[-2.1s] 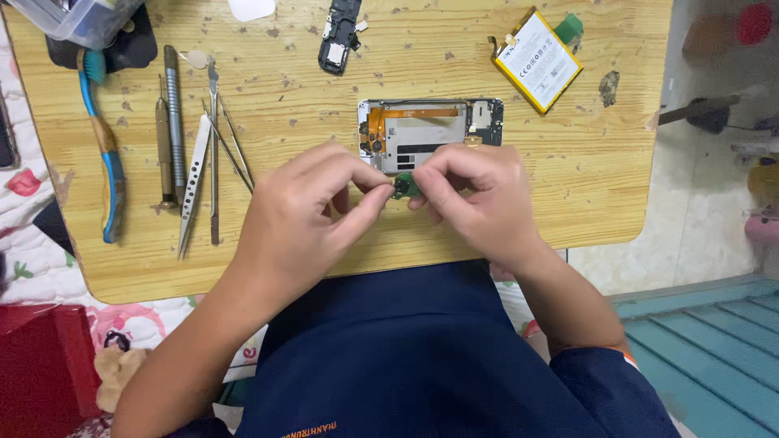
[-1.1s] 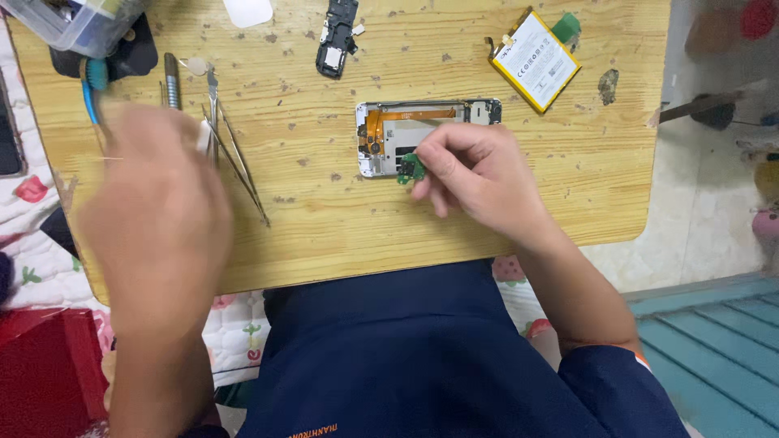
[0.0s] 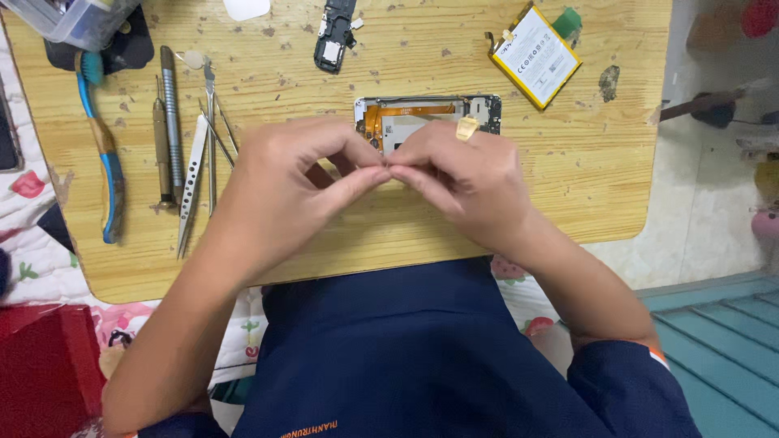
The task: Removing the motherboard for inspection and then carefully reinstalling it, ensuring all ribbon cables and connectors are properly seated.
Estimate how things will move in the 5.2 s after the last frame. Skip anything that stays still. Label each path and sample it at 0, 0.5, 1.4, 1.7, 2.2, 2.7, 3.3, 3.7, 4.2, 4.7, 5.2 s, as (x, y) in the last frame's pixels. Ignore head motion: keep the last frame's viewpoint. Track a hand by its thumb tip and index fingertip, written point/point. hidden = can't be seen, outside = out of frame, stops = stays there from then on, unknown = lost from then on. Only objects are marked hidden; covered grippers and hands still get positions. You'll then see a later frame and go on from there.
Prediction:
small green circuit board: hidden (370, 169) (349, 144) (332, 130) (367, 157) (377, 156) (377, 160) (376, 162) (373, 158) (367, 159) (363, 166)
left hand: (391, 174)/(381, 179) (358, 178)/(346, 184) (341, 141)/(328, 149) (322, 133)/(311, 135) (359, 152)/(347, 165) (358, 142)/(357, 160) (369, 150)/(361, 147) (341, 134)/(353, 154) (351, 173)/(360, 164) (332, 171)/(354, 168) (318, 155)/(334, 159)
right hand: (392, 171)/(392, 161) (371, 181)/(390, 178) (370, 155)/(363, 114) (367, 160)/(359, 135) (397, 136)/(393, 140) (393, 139)/(389, 143) (390, 141)/(392, 139) (389, 141)/(396, 139) (394, 147)/(388, 147) (403, 149)/(383, 154) (419, 145)/(371, 154)

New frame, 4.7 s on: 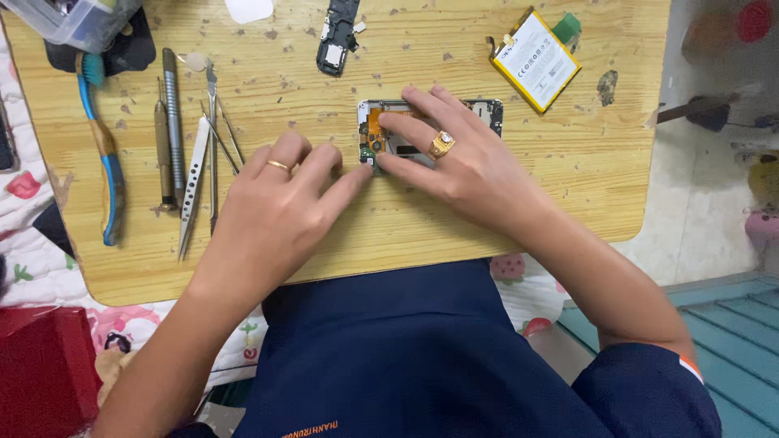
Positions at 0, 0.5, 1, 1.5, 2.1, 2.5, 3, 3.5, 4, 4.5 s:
small green circuit board: (370, 158) (366, 165) (368, 167) (378, 166) hidden hidden hidden (376, 126) (380, 151) (382, 152)
opened smartphone chassis: (430, 136) (430, 136) (430, 138) (434, 139) (451, 177) (476, 189) (446, 132) (430, 117) (439, 129) (439, 129)
left hand: (334, 170)/(357, 168) (321, 154)/(336, 158) (330, 148)/(344, 145) (367, 176)/(350, 137) (416, 209)/(422, 182) (443, 222)/(450, 188) (412, 162)/(412, 139) (361, 121)/(347, 91) (318, 132)/(335, 143) (322, 147)/(342, 151)
right hand: (406, 148)/(385, 153) (422, 144)/(374, 153) (413, 142)/(365, 147) (385, 169)/(393, 123) (433, 191)/(442, 147) (455, 204)/(466, 178) (422, 139)/(421, 79) (394, 154)/(383, 103) (406, 163)/(392, 142) (402, 164)/(409, 148)

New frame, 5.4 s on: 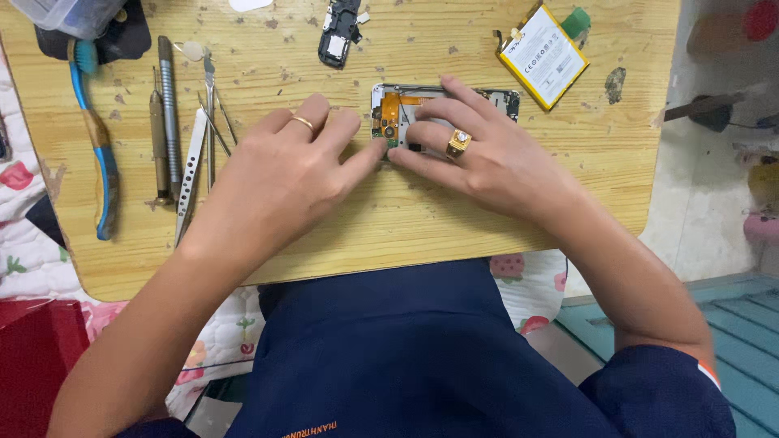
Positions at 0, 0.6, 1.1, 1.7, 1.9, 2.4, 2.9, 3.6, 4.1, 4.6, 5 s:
black speaker module: (338, 29) (338, 29) (338, 29) (338, 29) (338, 29) (346, 27) (329, 45) (363, 85) (336, 75) (296, 80) (335, 105)
tiny black component: hidden hidden hidden hidden hidden hidden hidden hidden (398, 41) (429, 32) (429, 32)
left hand: (336, 137)/(361, 142) (305, 125)/(346, 137) (329, 155)/(351, 150) (336, 155)/(340, 158) (327, 152)/(343, 158) (327, 70)/(345, 15) (318, 75)/(321, 15) (344, 52)/(337, 79) (314, 41)/(308, 63) (280, 51)/(285, 53) (318, 82)/(326, 71)
right hand: (425, 146)/(395, 147) (431, 139)/(393, 144) (420, 144)/(384, 140) (417, 148)/(387, 144) (427, 143)/(386, 145) (426, 153)/(390, 149) (411, 169)/(401, 113) (367, 90)/(379, 61) (408, 33)/(404, 37) (446, 22)/(447, 48) (416, 137)/(399, 136)

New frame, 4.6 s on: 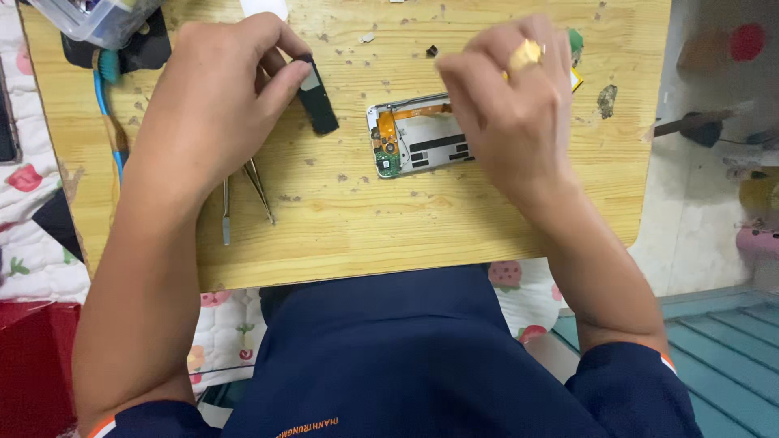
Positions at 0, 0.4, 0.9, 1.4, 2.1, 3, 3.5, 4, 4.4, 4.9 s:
opened smartphone chassis: (438, 131) (438, 131) (438, 131) (438, 131) (442, 132) (441, 131) (428, 129) (430, 115) stops
black speaker module: (314, 95) (349, 118) (377, 124) (401, 126) (404, 154) (347, 70) stops
left hand: (296, 67)/(301, 69) (331, 96)/(339, 86) (368, 102)/(371, 96) (385, 114)/(385, 107) (382, 165)/(353, 166) (322, 110)/(359, 97) (282, 21)/(301, 16) (384, 4)/(379, 19) (442, 152)/(442, 130) (421, 161)/(423, 147)
right hand: (452, 45)/(453, 68) (421, 148)/(406, 147) (410, 154)/(426, 153) (417, 148)/(427, 151) (431, 137)/(439, 137) (487, 160)/(510, 133) (481, 139)/(482, 112) (501, 96)/(494, 69) (456, 129)/(450, 121) (447, 130)/(465, 141)

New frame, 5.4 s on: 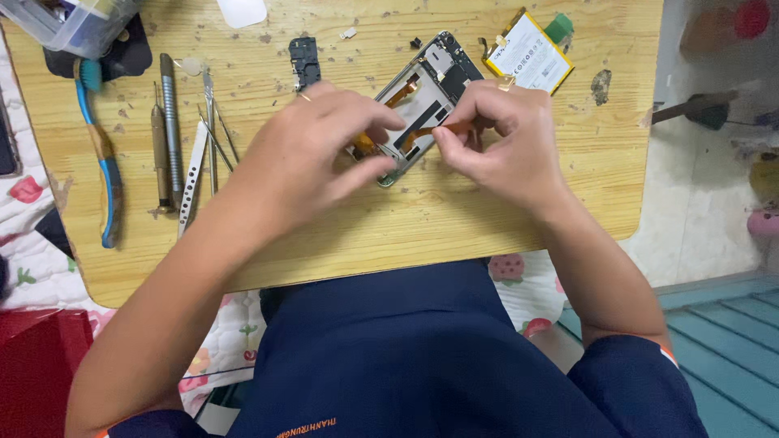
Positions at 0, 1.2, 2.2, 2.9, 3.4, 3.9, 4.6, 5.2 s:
orange ribbon cable: (441, 129) (408, 138) (423, 136) (445, 142) (446, 135) (447, 135) (432, 149) (436, 141)
left hand: (395, 170)/(400, 128) (406, 86)/(413, 95) (401, 156)/(409, 136) (367, 132)/(367, 137) (367, 146)/(383, 151) (384, 144)/(376, 158) (335, 140)/(344, 170) (344, 141)/(343, 171)
right hand: (434, 128)/(458, 142) (405, 145)/(425, 143) (436, 119)/(426, 125) (423, 132)/(444, 150) (436, 126)/(459, 143) (433, 128)/(462, 145) (408, 147)/(431, 164) (419, 136)/(441, 155)

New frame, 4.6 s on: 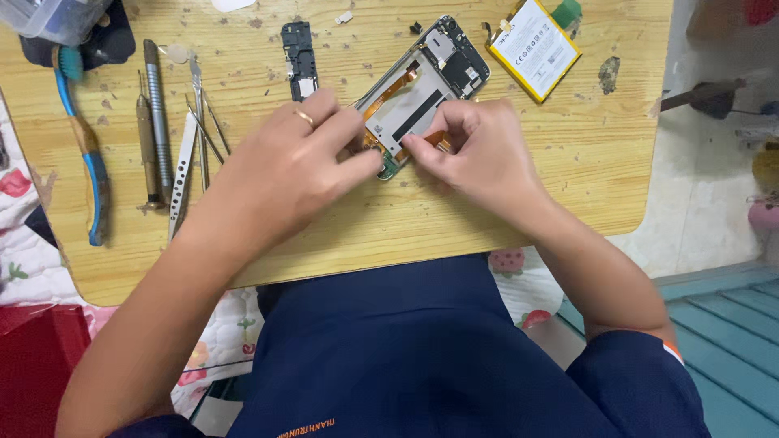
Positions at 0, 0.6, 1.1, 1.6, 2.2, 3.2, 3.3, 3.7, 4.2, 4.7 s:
orange ribbon cable: (432, 141) (436, 133) (421, 149) (448, 144) (430, 145) (430, 143) (430, 143) (426, 143) (424, 133) (424, 136)
left hand: (330, 132)/(340, 164) (339, 134)/(338, 165) (336, 119)/(339, 109) (353, 138)/(370, 153) (344, 169)/(384, 165) (340, 176)/(387, 171) (349, 178)/(379, 180) (331, 177)/(392, 159) (326, 181)/(390, 158) (362, 185)/(386, 163)
right hand: (406, 139)/(430, 157) (418, 127)/(441, 148) (404, 160)/(433, 153) (434, 114)/(401, 116) (411, 146)/(390, 113) (405, 144)/(389, 117) (404, 145)/(388, 118) (406, 144)/(387, 119) (409, 141)/(390, 116) (413, 140)/(393, 113)

